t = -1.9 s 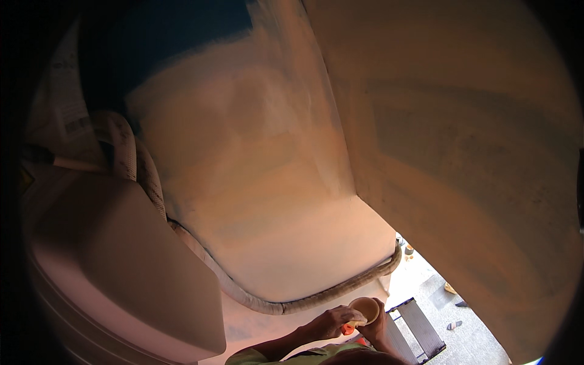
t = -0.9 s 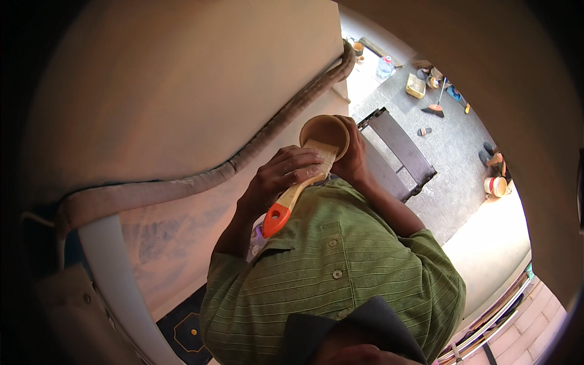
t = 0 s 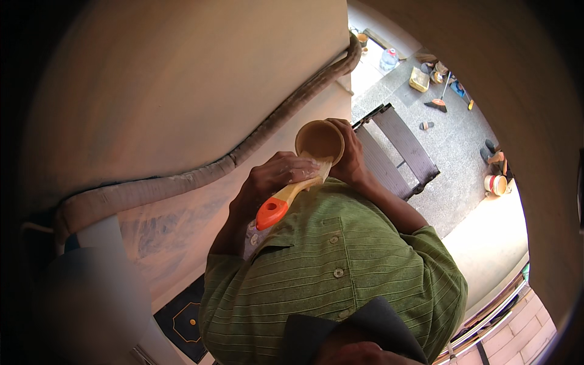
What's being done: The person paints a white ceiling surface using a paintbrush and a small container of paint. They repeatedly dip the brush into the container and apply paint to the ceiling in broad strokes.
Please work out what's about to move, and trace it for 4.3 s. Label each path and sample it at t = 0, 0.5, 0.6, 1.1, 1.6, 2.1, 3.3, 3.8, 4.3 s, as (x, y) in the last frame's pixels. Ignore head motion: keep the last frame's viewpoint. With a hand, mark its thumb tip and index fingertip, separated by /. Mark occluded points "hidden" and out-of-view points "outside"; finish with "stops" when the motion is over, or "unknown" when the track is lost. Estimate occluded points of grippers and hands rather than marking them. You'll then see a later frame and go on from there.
paintbrush with orange-tipped handle: (292, 189) (281, 174) (277, 160) (280, 120) (282, 115) (275, 125) (236, 101) (244, 106) hidden
small round paint cup: (319, 143) (324, 138) (324, 138) (317, 144) (318, 140) (318, 135) (302, 104) (308, 103) (322, 114)
left hand: (307, 187)/(314, 174) (300, 176)/(305, 164) (298, 162)/(302, 152) (295, 128)/(299, 117) (297, 123)/(301, 113) (294, 127)/(298, 119) (268, 106)/(268, 91) (263, 107)/(265, 88) unknown
right hand: (312, 158)/(327, 120) (311, 155)/(330, 117) (310, 156)/(330, 116) (308, 161)/(323, 117) (307, 157)/(325, 114) (307, 154)/(323, 113) (287, 124)/(307, 80) (289, 125)/(311, 84) (305, 135)/(330, 96)

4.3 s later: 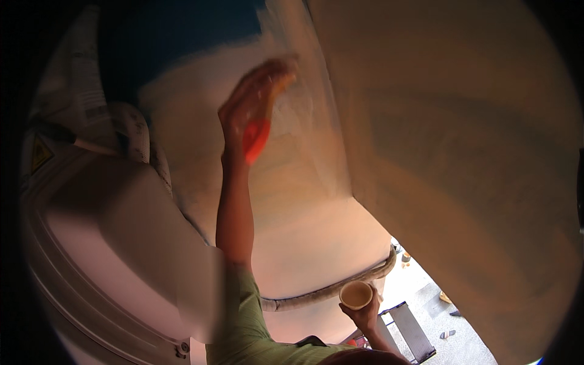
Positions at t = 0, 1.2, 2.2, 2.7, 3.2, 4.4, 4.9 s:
paintbrush with orange-tipped handle: (272, 105) outside outside (261, 8) hidden outside outside
small round paint cup: (356, 295) (368, 308) (372, 306) (378, 310) (375, 307) (374, 307) (371, 306)
left hand: (272, 93)/(279, 71) (256, 6)/outside (252, 7)/outside (251, 17)/(260, 0) outside outside outside
right hand: (340, 305)/(364, 285) (352, 316)/(376, 300) (358, 315)/(381, 299) (362, 318)/(386, 303) (359, 315)/(383, 300) stops

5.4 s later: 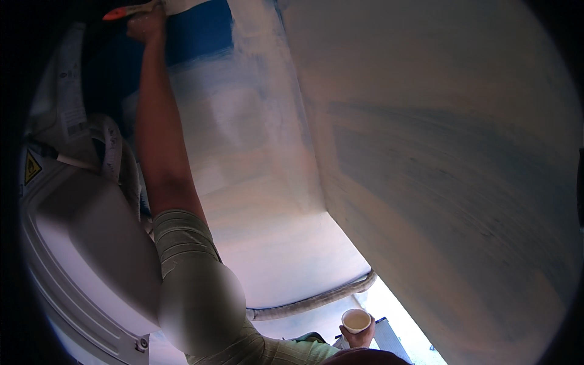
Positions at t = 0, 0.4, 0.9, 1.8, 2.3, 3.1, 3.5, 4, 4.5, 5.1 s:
paintbrush with orange-tipped handle: (141, 8) (144, 10) (148, 7) (131, 11) (191, 4) (135, 21) (114, 31) hidden hidden hidden
left hand: (156, 5)/(143, 16) (154, 2)/(148, 7) (158, 1)/(152, 5) (145, 6)/(133, 14) outside outside (120, 35)/(112, 41) outside (164, 8)/(163, 3) outside

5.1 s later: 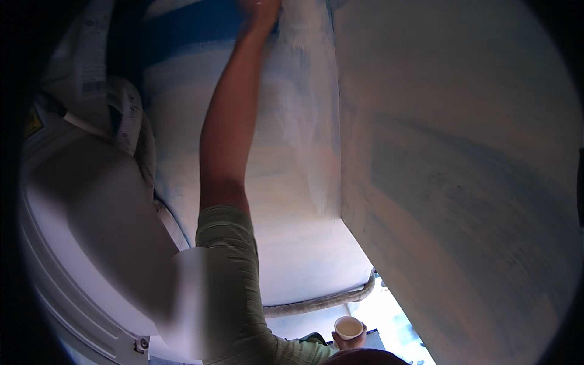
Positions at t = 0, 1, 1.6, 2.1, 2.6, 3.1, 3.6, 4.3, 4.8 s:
paintbrush with orange-tipped handle: hidden hidden outside (152, 7) (149, 14) (169, 9) (191, 5) hidden hidden
left hand: outside outside (158, 2)/(154, 2) outside (161, 11)/(150, 12) outside (196, 5)/(191, 3) outside outside

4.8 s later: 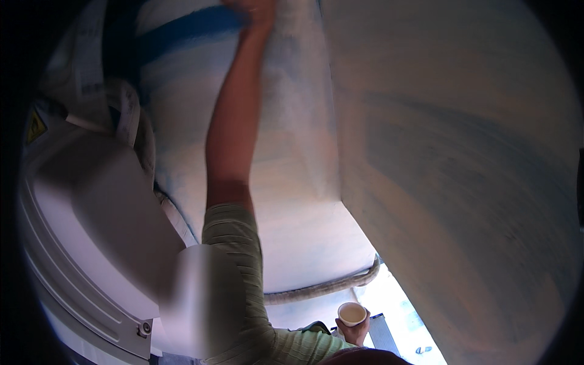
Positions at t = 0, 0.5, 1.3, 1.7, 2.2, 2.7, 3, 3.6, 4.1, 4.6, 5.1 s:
paintbrush with orange-tipped handle: hidden outside hidden hidden hidden hidden outside outside (306, 24) (279, 6) (297, 4)
left hand: outside outside outside outside outside outside outside outside (298, 19)/(313, 10) (287, 7)/outside outside

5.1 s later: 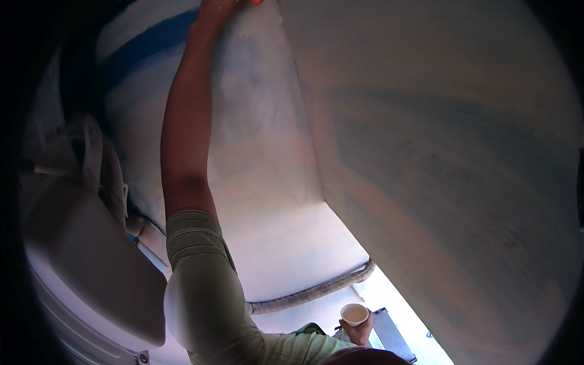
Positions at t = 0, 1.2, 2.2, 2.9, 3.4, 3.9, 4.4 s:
paintbrush with orange-tipped handle: (256, 2) (227, 24) (300, 242) (284, 139) (302, 244) (236, 147) hidden
small round paint cup: (354, 315) (356, 324) (356, 328) (352, 325) (349, 323) (353, 318) (352, 317)
left hand: outside (230, 3)/outside (298, 234)/(306, 218) (274, 97)/(286, 81) (299, 234)/(311, 222) (238, 138)/(240, 116) (102, 37)/(98, 34)
right hand: (340, 321)/(362, 308) (342, 329)/(362, 318) (342, 334)/(362, 323) (338, 331)/(358, 318) (335, 330)/(356, 315) (338, 326)/(360, 310) (336, 325)/(358, 308)

